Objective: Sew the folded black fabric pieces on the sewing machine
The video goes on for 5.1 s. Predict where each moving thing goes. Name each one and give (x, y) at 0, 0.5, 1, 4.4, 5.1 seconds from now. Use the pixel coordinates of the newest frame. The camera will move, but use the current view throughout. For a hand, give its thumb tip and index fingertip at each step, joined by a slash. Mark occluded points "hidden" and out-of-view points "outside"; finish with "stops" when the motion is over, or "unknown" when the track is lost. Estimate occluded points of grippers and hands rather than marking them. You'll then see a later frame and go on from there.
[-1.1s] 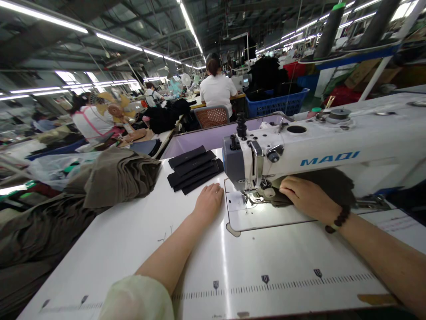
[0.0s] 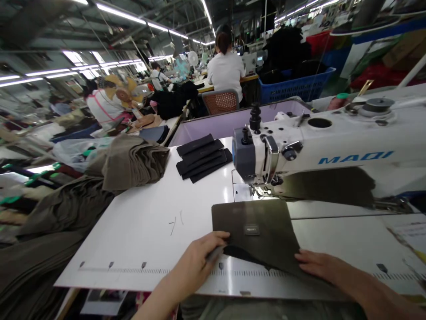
black and olive fabric piece: (256, 233) (251, 224) (246, 228) (245, 231) (244, 226)
left hand: (218, 251)/(230, 250) (217, 233)/(216, 211) (215, 234)/(223, 224) (216, 228)/(220, 221) (245, 233)/(242, 217)
right hand: outside/(303, 268) (282, 224)/(281, 222) (283, 234)/(278, 230) unknown

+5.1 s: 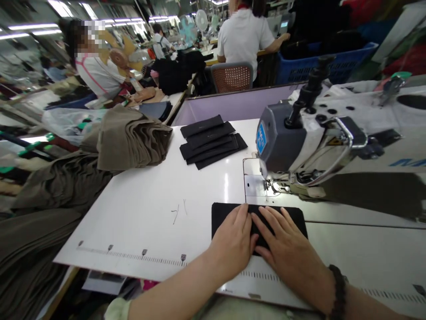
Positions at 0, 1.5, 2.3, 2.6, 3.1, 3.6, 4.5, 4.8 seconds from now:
black and olive fabric piece: (258, 227) (255, 187) (255, 181) (255, 180) (254, 178) (253, 180) (247, 165) (247, 165)
left hand: (258, 233)/(254, 214) (269, 208)/(263, 188) (268, 203)/(264, 184) (268, 202)/(263, 183) (267, 201)/(263, 183) (267, 209)/(265, 208) (261, 188)/(263, 186) (262, 189)/(263, 187)
right hand: (255, 241)/(252, 217) (283, 220)/(273, 212) (281, 211)/(272, 204) (282, 210)/(272, 204) (281, 208)/(272, 201) (282, 215)/(273, 212) (279, 201)/(271, 193) (279, 202)/(271, 194)

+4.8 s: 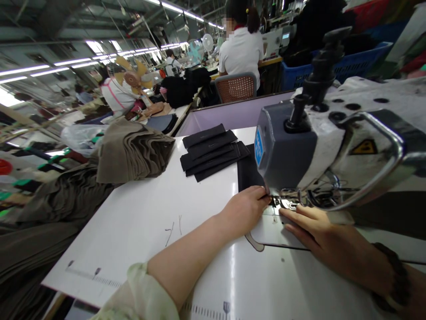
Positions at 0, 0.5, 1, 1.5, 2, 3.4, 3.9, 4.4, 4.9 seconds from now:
black and olive fabric piece: (250, 176) (239, 186) (237, 230) (237, 216) (233, 195) (259, 230) (260, 204) (258, 199) (258, 197)
left hand: (269, 205)/(270, 203) (275, 223)/(268, 216) (284, 266)/(282, 258) (278, 246)/(277, 242) (271, 220)/(276, 218) (257, 244)/(264, 226) (276, 226)/(273, 207) (273, 218)/(273, 202) (274, 218)/(274, 202)
right hand: (291, 224)/(280, 211) (294, 224)/(283, 218) (300, 262)/(300, 265) (293, 250)/(286, 242) (286, 227)/(276, 212) (298, 245)/(288, 243) (295, 244)/(284, 235) (290, 236)/(279, 223) (290, 235)/(280, 223)

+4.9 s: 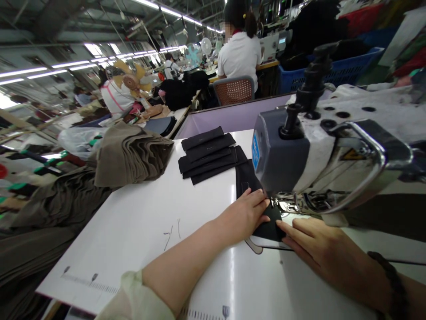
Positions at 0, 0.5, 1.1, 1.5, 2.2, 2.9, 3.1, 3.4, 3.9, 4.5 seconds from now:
black and olive fabric piece: (256, 200) (257, 199) (257, 199) (253, 194) (248, 178) (240, 186) (229, 204) (235, 227) (236, 226) (233, 218)
left hand: (272, 220)/(272, 204) (271, 220)/(273, 204) (276, 235)/(273, 232) (275, 233)/(272, 230) (270, 213)/(267, 212) (272, 220)/(267, 217) (274, 223)/(270, 218) (277, 232)/(270, 224) (275, 233)/(270, 226) (280, 248)/(273, 244)
right hand: (288, 237)/(278, 225) (288, 236)/(278, 225) (291, 251)/(285, 247) (289, 245)/(282, 240) (285, 228)/(275, 218) (286, 231)/(276, 218) (287, 231)/(276, 217) (289, 231)/(276, 217) (288, 234)/(277, 222) (289, 247)/(286, 244)

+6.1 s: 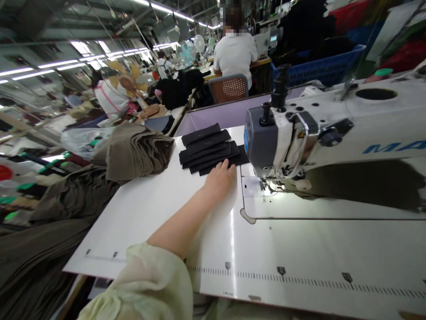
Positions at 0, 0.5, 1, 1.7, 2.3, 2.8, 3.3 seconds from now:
black and olive fabric piece: (359, 185) (359, 185) (359, 185) (352, 220) (344, 260) (275, 242) (278, 231)
left hand: (226, 176)/(234, 167) (229, 193)/(237, 185) (229, 195)/(238, 187) (230, 194)/(239, 188) (289, 289)/(301, 277) (233, 263)/(240, 251) (230, 227)/(233, 209)

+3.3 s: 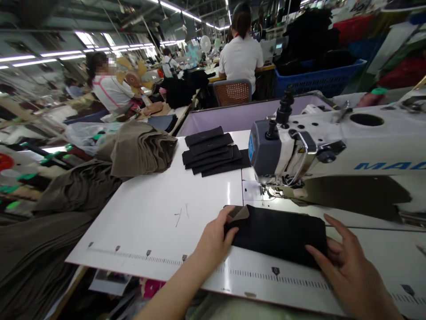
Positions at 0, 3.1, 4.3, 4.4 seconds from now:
black and olive fabric piece: (276, 234) (271, 237) (263, 237) (254, 229)
left hand: (231, 228)/(235, 211) (234, 227)/(237, 225) (235, 241)/(242, 225) (245, 237)/(243, 218)
right hand: (310, 244)/(317, 219) (294, 243)/(294, 236) (265, 252)/(256, 227) (267, 250)/(264, 223)

